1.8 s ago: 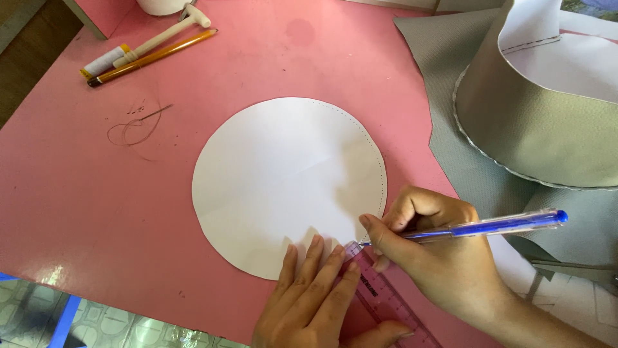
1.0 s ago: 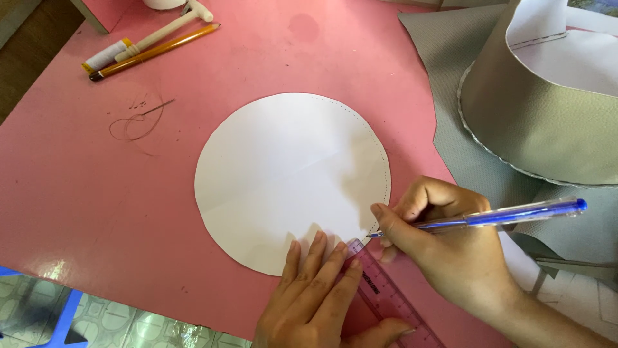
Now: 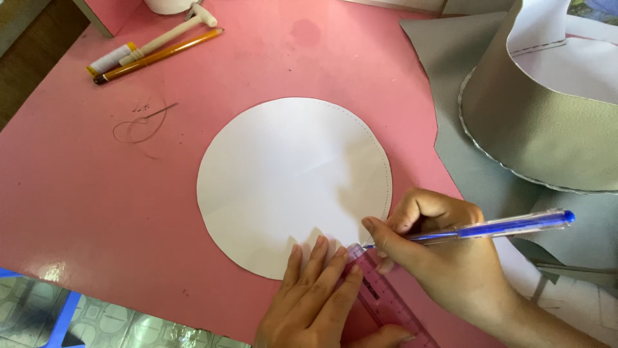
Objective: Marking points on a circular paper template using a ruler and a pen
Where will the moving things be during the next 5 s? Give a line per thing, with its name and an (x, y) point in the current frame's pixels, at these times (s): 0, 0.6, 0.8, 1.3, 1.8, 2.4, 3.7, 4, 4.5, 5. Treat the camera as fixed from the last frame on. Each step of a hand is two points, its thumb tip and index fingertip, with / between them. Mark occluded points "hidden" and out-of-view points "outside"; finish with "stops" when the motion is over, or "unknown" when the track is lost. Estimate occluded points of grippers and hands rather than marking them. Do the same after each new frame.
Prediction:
blue ballpoint pen: (469, 231) (478, 222) (509, 256) (468, 233) (468, 233) (464, 239) (473, 231) (470, 231) stops
transparent pink ruler: (388, 302) (387, 301) (387, 304) (389, 307) (390, 309) (391, 313) (387, 317) stops
left hand: (415, 326)/(360, 268) (412, 327)/(360, 266) (412, 329)/(360, 266) (411, 328)/(361, 266) (413, 331)/(362, 267) (411, 331)/(359, 268) (410, 336)/(358, 273) stops
right hand: (368, 223)/(398, 246) (376, 210)/(412, 236) (387, 224)/(427, 257) (372, 221)/(404, 245) (370, 219)/(400, 246) (368, 225)/(403, 253) (372, 220)/(412, 249) (369, 220)/(407, 247) (367, 224)/(403, 249) (368, 222)/(399, 247)

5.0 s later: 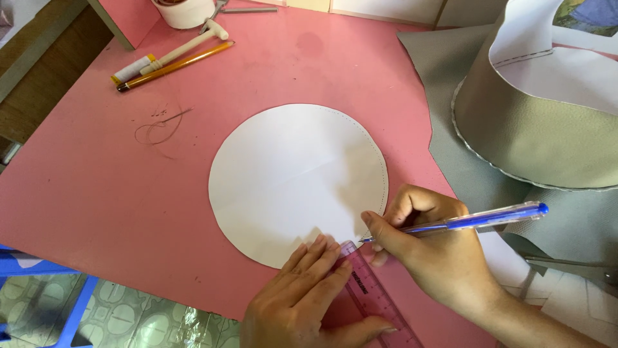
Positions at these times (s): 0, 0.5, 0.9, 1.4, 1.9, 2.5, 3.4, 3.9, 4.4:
blue ballpoint pen: (454, 223) (453, 223) (447, 227) (445, 227) (471, 210) (525, 187) outside outside outside
transparent pink ruler: (378, 300) (372, 293) (372, 294) (373, 295) (375, 299) (272, 278) (324, 347) (327, 338) outside
left hand: (398, 318)/(350, 258) (394, 317)/(350, 260) (394, 317)/(350, 259) (392, 315)/(351, 257) (391, 316)/(348, 265) (248, 214)/(249, 173) (323, 271)/(243, 207) (267, 269)/(244, 210) (294, 300)/(283, 232)
right hand: (364, 215)/(392, 237) (364, 215)/(392, 237) (361, 219)/(389, 241) (357, 220)/(385, 243) (380, 199)/(420, 219) (478, 135)/(450, 187) outside outside/(401, 339) outside/(392, 334)

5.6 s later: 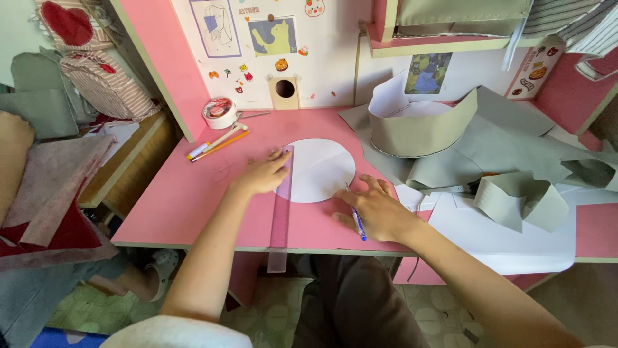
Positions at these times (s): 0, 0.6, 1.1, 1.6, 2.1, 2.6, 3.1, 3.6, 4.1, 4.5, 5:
blue ballpoint pen: (356, 218) (379, 154) (367, 158) stops
transparent pink ruler: (281, 210) (378, 247) (362, 221) (351, 206) (349, 205) stops
left hand: (287, 169)/(290, 153) (346, 213)/(336, 197) (354, 208)/(339, 180) (351, 209)/(335, 178) (351, 213)/(334, 179) (351, 214)/(333, 181) (351, 216)/(332, 181) (351, 217)/(333, 182) (350, 215)/(333, 182) (348, 209)/(332, 179) (350, 206)/(332, 179)
right hand: (337, 219)/(339, 199) (356, 135)/(353, 144) (335, 166)/(347, 160) (335, 163)/(350, 169) stops

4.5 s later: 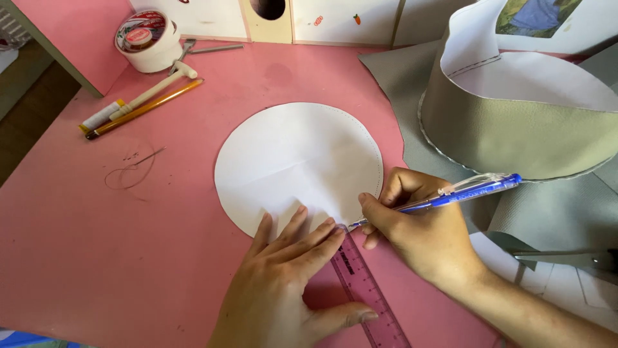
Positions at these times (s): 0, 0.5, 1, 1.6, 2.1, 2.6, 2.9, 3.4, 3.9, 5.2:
blue ballpoint pen: (435, 202) (428, 203) (426, 203) (431, 203) (431, 206) (423, 203) (422, 202) (420, 203) (428, 205) (418, 203)
transparent pink ruler: (371, 298) (376, 308) (378, 309) (376, 316) (373, 312) stops
left hand: (371, 310)/(343, 230) (379, 316)/(345, 241) (381, 316)/(346, 241) (372, 320)/(345, 237) (371, 323)/(355, 238) (370, 325)/(342, 238) (371, 323)/(342, 244) (371, 321)/(346, 241) (369, 321)/(353, 239) (368, 321)/(342, 237)
right hand: (360, 196)/(389, 216) (356, 199)/(386, 218) (356, 200)/(390, 218) (357, 196)/(390, 218) (356, 197)/(386, 220) (353, 202)/(389, 219) (353, 200)/(387, 219) (354, 200)/(387, 218) (351, 200)/(381, 219) (348, 204)/(385, 219)

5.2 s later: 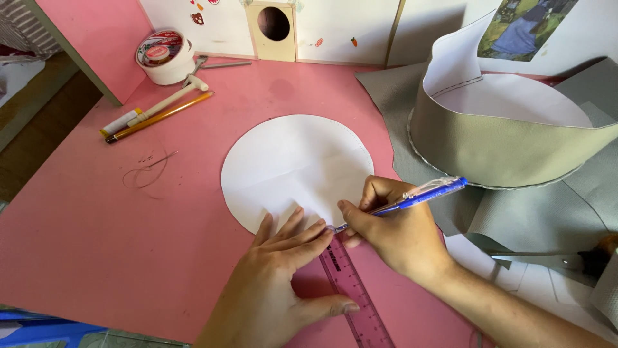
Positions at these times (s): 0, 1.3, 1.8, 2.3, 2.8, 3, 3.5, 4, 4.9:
blue ballpoint pen: (402, 204) (400, 204) (399, 201) (397, 204) (412, 199) (413, 208) (397, 206) stops
transparent pink ruler: (359, 297) outside (366, 343) (364, 336) (362, 336) (361, 337) (359, 333) stops
left hand: (355, 307)/(334, 232) (360, 324)/(335, 251) (360, 321)/(332, 246) (359, 319)/(330, 241) (357, 319)/(333, 239) (357, 318)/(339, 240) (356, 321)/(330, 242) stops
right hand: (340, 204)/(372, 217) (341, 208)/(374, 220) (339, 207)/(373, 221) (338, 208)/(368, 222) (349, 195)/(378, 212) (343, 198)/(374, 216) (341, 207)/(369, 219) (342, 207)/(370, 218) (336, 206)/(365, 221)

